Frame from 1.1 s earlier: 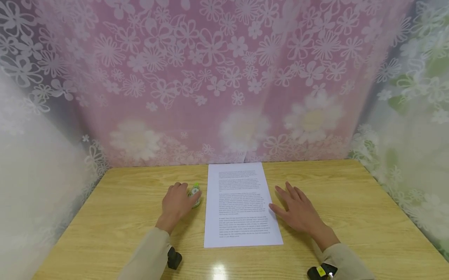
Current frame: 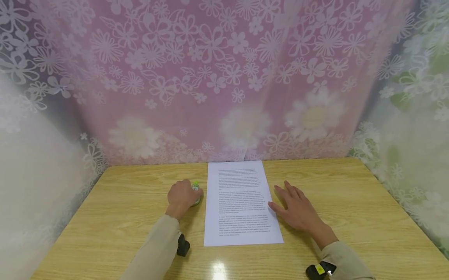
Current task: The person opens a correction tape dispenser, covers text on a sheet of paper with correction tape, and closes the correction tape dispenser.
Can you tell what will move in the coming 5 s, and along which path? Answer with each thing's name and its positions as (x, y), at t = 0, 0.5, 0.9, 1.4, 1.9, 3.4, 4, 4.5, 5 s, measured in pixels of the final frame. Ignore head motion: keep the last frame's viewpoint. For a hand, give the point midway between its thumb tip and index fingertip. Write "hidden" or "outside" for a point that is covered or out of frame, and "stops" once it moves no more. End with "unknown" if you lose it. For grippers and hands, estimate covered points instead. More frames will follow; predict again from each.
green correction tape dispenser: (196, 191) (196, 193) (195, 194) (195, 185) (200, 184) (221, 186) (231, 191) (236, 192) (237, 194)
left hand: (200, 193) (201, 191) (200, 191) (201, 183) (203, 178) (222, 184) (230, 187) (235, 189) (237, 191)

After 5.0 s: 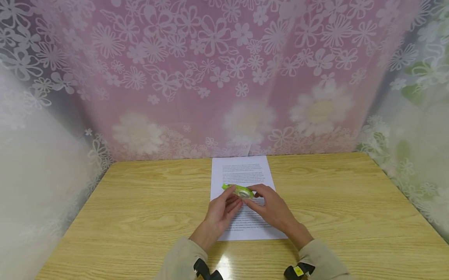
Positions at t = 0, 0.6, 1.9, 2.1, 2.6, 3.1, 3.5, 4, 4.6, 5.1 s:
green correction tape dispenser: (241, 191) (242, 192) (249, 183) (250, 183) (252, 182) (256, 182) (255, 183) (254, 185) stops
left hand: (241, 188) (242, 189) (219, 178) (218, 179) (219, 180) (223, 182) (231, 186) (238, 187) (244, 190) (245, 192)
right hand: (249, 195) (250, 195) (259, 183) (260, 180) (263, 179) (267, 175) (266, 177) (264, 179) stops

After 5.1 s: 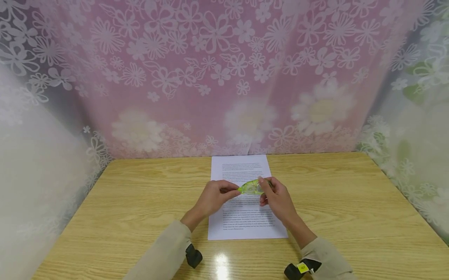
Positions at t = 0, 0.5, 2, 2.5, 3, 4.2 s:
green correction tape dispenser: (253, 187) (253, 187) (252, 187) (258, 184) (259, 185) (268, 181)
left hand: (245, 191) (245, 194) (251, 195) (225, 180) (224, 183) (224, 185)
right hand: (263, 181) (264, 179) (261, 180) (268, 178) (269, 179) (278, 176)

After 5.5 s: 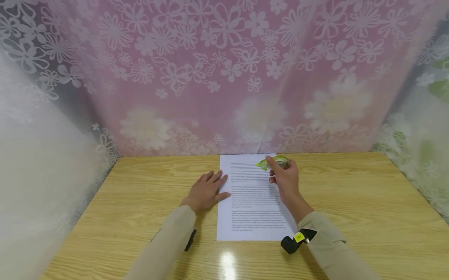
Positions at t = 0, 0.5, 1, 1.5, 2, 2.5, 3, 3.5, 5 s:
green correction tape dispenser: (272, 163) (264, 162) (257, 164) (256, 167) (253, 169) stops
right hand: (277, 158) (268, 158) (260, 160) (258, 163) (254, 166) stops

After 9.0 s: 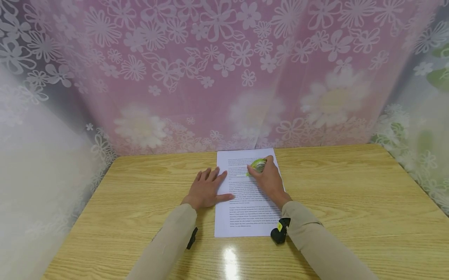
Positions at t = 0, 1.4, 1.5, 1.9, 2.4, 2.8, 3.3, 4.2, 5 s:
green correction tape dispenser: (258, 166) (262, 165) (262, 165) (264, 165) (266, 165) (268, 165) (270, 165) (273, 165) (276, 164)
right hand: (259, 164) (263, 164) (264, 164) (265, 164) (267, 163) (269, 163) (271, 163) (274, 163) (277, 163)

